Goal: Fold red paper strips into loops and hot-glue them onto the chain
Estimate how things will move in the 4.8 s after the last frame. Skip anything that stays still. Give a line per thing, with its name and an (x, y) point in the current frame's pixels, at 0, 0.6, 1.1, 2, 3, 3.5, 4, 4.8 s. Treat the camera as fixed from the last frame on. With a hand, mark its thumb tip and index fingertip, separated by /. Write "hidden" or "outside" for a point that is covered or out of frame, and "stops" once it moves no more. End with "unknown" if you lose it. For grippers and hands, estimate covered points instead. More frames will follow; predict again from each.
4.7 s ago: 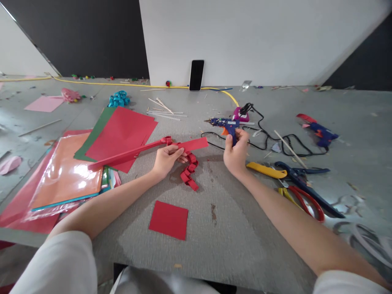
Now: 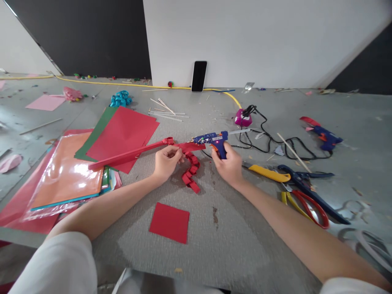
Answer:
short red paper strip: (191, 147) (189, 144) (188, 143) (192, 143) (197, 150) (202, 156) (203, 157) (187, 149)
blue hot glue gun with orange trigger: (214, 139) (218, 136) (220, 135) (229, 132) (211, 136) stops
left hand: (183, 149)/(183, 155) (181, 147)/(181, 152) (181, 146)/(180, 152) (182, 147)/(181, 152) (188, 151)/(186, 155) (192, 155)/(189, 157) (194, 159)/(193, 158) (195, 162)/(195, 161)
right hand: (212, 150)/(214, 151) (215, 148)/(217, 152) (217, 147)/(220, 151) (223, 142)/(225, 146) (207, 151)/(207, 153) (200, 165)/(199, 150) (200, 165)/(198, 153) (199, 166)/(195, 155)

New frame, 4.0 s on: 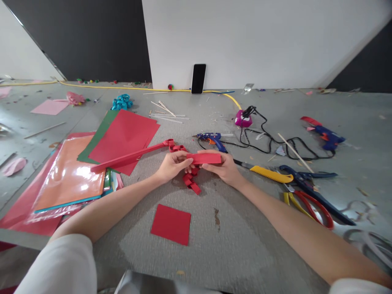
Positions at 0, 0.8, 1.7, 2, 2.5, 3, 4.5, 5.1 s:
short red paper strip: (203, 158) (187, 150) (197, 154) (196, 156) stops
right hand: (201, 166)/(199, 154) (200, 167)/(195, 156) (206, 155)/(208, 163) (205, 157)/(208, 165) (204, 157)/(206, 164) (204, 159)/(201, 151) (203, 158)/(201, 157) (203, 157)/(201, 158)

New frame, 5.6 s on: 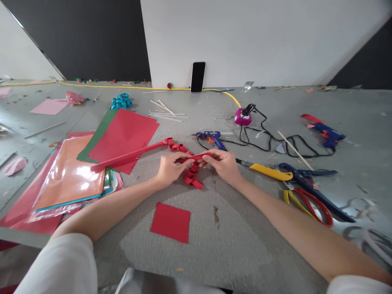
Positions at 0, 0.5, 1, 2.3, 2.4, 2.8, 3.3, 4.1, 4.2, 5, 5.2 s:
short red paper strip: (196, 156) (196, 157) (197, 159) (199, 162) (200, 160) (202, 164) (203, 160) (201, 158) (200, 157) (202, 153) (209, 149)
left hand: (192, 160)/(192, 158) (192, 159)/(192, 159) (193, 161)/(193, 161) (195, 164)/(197, 165) (195, 163)/(196, 162) (196, 166)/(196, 168) (197, 164)/(197, 167) (196, 162)/(195, 166) (195, 161)/(194, 165) (196, 157)/(194, 163) (203, 154)/(199, 163)
right hand: (202, 156)/(199, 156) (202, 156)/(199, 157) (202, 157)/(200, 159) (200, 162)/(199, 164) (201, 159)/(201, 161) (198, 166)/(198, 164) (201, 160)/(201, 162) (209, 151)/(205, 160) (210, 150)/(204, 160) (205, 152)/(202, 163) (215, 145)/(208, 158)

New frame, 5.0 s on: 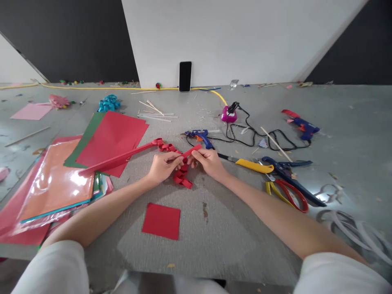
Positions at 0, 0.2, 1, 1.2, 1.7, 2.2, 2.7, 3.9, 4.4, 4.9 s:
short red paper strip: (189, 152) (196, 148) (200, 149) (199, 151) (198, 151) (200, 148) (199, 153) (199, 150) (206, 153) (200, 153)
left hand: (183, 157)/(182, 162) (190, 153)/(187, 162) (195, 156)/(189, 163) (193, 158)/(186, 165) (193, 154)/(187, 164) (192, 155)/(186, 165) (192, 157)/(184, 166) stops
right hand: (191, 151)/(190, 162) (200, 144)/(196, 156) (203, 144)/(201, 159) (203, 145)/(195, 154) (207, 142)/(196, 147) (195, 148)/(194, 157) (205, 142)/(201, 158) (206, 142)/(199, 151) (193, 155)/(199, 166) (210, 141)/(209, 156)

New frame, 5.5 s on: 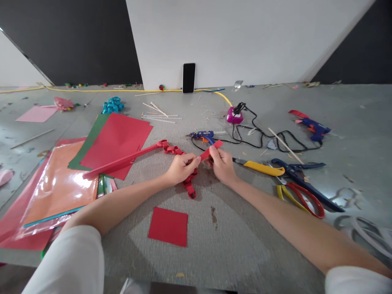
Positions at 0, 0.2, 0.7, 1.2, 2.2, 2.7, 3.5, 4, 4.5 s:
short red paper strip: (208, 152) (207, 152) (209, 151) (207, 151) (219, 146) (220, 144) (209, 147) stops
red paper chain: (189, 179) (189, 179) (189, 179) (189, 179) (191, 152) (190, 149) (189, 151) (190, 157) (196, 160)
left hand: (202, 157)/(194, 168) (202, 156)/(192, 167) (201, 157)/(191, 167) (202, 157)/(193, 169) (204, 175)/(203, 170) (204, 173)/(205, 160) (200, 162)/(194, 149) (200, 164)/(196, 153) (201, 169)/(206, 157)
right hand: (210, 147)/(208, 163) (212, 145)/(211, 161) (209, 149)/(209, 163) (209, 148)/(208, 160) (222, 142)/(218, 156) (222, 141)/(215, 147) (209, 145)/(207, 148) (202, 153)/(203, 160) (204, 149)/(207, 161)

